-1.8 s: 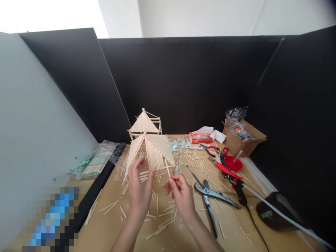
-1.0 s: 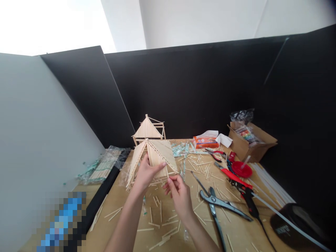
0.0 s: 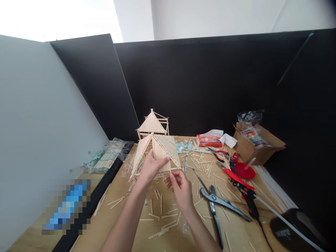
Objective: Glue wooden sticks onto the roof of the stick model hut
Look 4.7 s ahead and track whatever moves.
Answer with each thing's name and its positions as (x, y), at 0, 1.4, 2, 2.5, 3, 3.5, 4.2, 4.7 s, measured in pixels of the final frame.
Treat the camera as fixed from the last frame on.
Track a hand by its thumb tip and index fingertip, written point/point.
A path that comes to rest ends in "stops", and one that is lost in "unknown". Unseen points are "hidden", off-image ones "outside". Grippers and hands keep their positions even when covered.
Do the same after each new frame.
gray marking pen: (201, 180) (201, 180) (200, 181) (196, 201) (184, 199) stops
right hand: (172, 174)/(170, 177) (214, 213)/(217, 205) (200, 177)/(204, 180) (179, 178)/(182, 181) (172, 176)/(174, 179) stops

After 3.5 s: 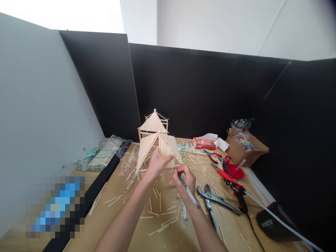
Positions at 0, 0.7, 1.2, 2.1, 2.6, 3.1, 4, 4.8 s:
short wooden stick: (174, 165) (174, 164) (174, 165) (174, 165) (174, 165) (175, 166) (184, 184) (187, 203)
gray marking pen: (188, 191) (188, 190) (189, 190) (188, 190) (188, 189) (205, 176) (202, 161) (202, 161)
left hand: (175, 154)/(169, 146) (175, 154)/(169, 146) (175, 154)/(168, 146) (175, 154)/(167, 146) (175, 154)/(169, 146) (176, 154)/(168, 146) (171, 191)/(180, 178) (172, 206)/(178, 206)
right hand: (176, 172)/(178, 174) (176, 172)/(177, 174) (176, 172)/(178, 174) (176, 171)/(178, 174) (176, 171)/(178, 174) (209, 171)/(206, 167) (191, 189)/(186, 187) (225, 218)/(219, 203)

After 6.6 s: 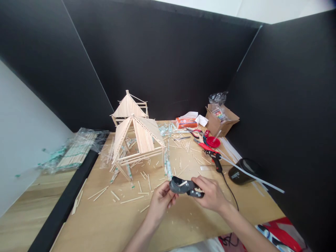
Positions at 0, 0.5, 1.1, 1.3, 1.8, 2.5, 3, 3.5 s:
gray and black cutting pliers: (187, 188) (194, 168) (195, 163) stops
left hand: (177, 188)/(176, 193) (159, 176)/(162, 175) (149, 197)/(153, 187) (145, 234)/(157, 218) (168, 188)/(166, 170) (175, 191)/(170, 181) (151, 206)/(154, 189) (153, 214)/(161, 204)
right hand: (195, 190)/(190, 184) (196, 175)/(200, 169) (196, 188)/(191, 175) (200, 222)/(189, 209) (168, 193)/(165, 188) (182, 164)/(183, 171) (177, 194)/(174, 178) (182, 203)/(176, 191)

